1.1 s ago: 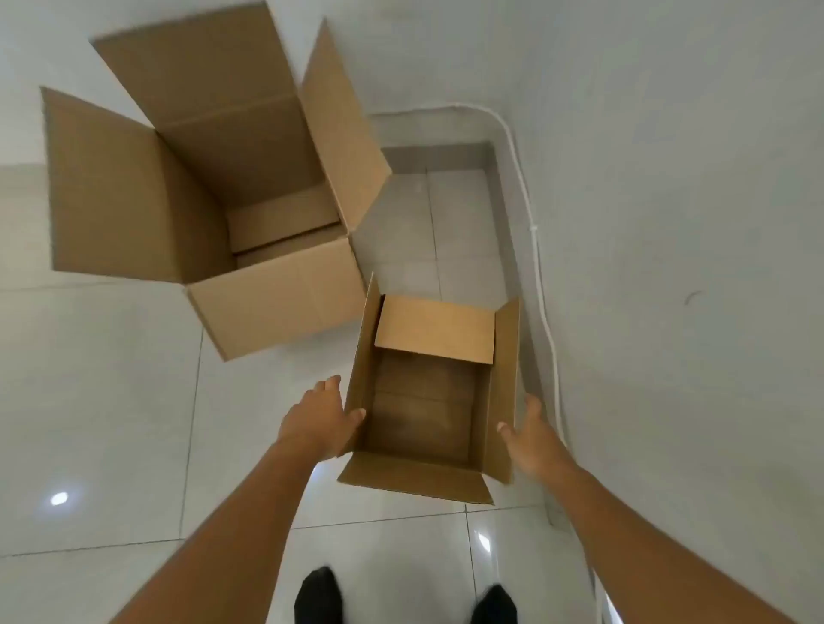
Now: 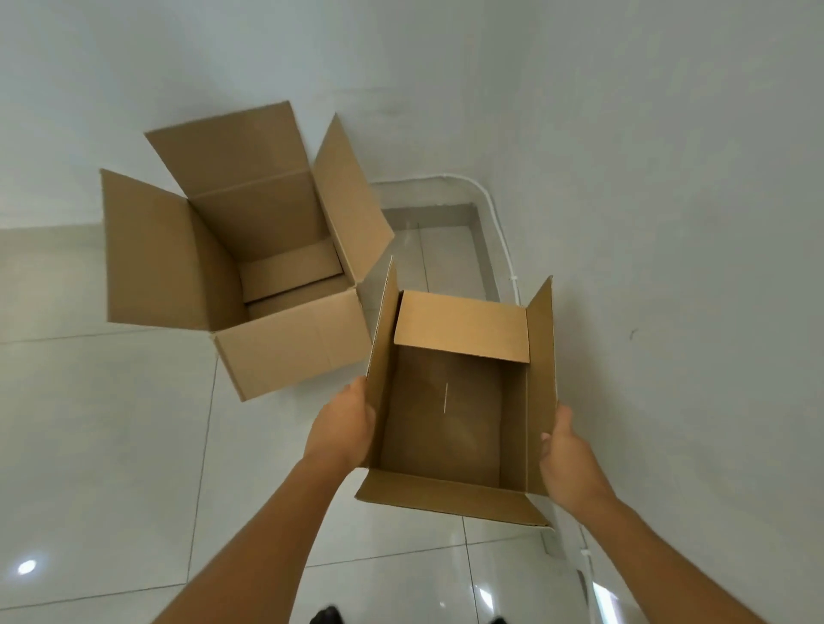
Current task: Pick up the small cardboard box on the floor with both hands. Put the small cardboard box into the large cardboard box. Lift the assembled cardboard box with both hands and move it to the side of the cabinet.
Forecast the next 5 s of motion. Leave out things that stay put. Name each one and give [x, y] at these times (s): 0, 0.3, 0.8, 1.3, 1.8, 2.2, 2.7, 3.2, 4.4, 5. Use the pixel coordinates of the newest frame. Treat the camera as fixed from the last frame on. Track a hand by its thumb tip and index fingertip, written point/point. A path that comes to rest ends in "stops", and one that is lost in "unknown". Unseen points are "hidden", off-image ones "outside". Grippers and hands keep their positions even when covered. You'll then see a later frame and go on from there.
small cardboard box: [457, 405] [430, 372] [208, 262] [204, 179] [238, 209] [260, 242] [262, 252] [260, 253] [175, 290] [16, 321]
large cardboard box: [270, 257] [270, 257] [270, 257] [270, 257] [270, 257] [270, 257] [270, 257] [270, 257] [203, 282] [63, 307]
left hand: [362, 397]/[367, 386] [312, 365]/[316, 348] [48, 261]/[61, 257] [83, 197]/[94, 196] [154, 230]/[156, 228] [195, 256]/[194, 252] [208, 272]/[215, 257] [245, 316]/[249, 297] [144, 369]/[156, 367] outside
right hand: [548, 437]/[553, 405] [549, 403]/[553, 362] [359, 284]/[372, 237] [315, 181]/[318, 145] [318, 208]/[317, 184] [328, 242]/[327, 220] [318, 243]/[316, 219] [328, 307]/[315, 283] [239, 321]/[236, 326] [91, 345]/[93, 349]

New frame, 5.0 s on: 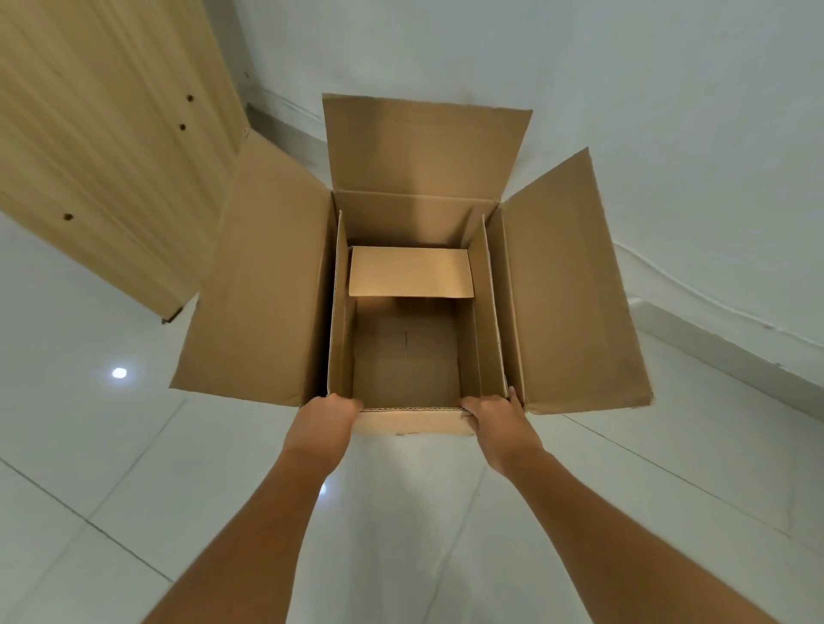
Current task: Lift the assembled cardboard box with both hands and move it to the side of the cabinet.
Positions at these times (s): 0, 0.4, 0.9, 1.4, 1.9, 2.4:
small cardboard box: [411, 328] [350, 269] [324, 217] [299, 186] [274, 170] [274, 167]
large cardboard box: [417, 306] [358, 254] [335, 203] [313, 173] [287, 155] [283, 152]
left hand: [332, 417]/[349, 416] [280, 335]/[287, 340] [252, 269]/[259, 277] [217, 224]/[214, 230] [188, 198]/[190, 206] [191, 193]/[204, 195]
right hand: [477, 412]/[465, 410] [410, 358]/[396, 347] [365, 302]/[360, 293] [322, 273]/[317, 268] [281, 256]/[278, 241] [278, 244]/[277, 237]

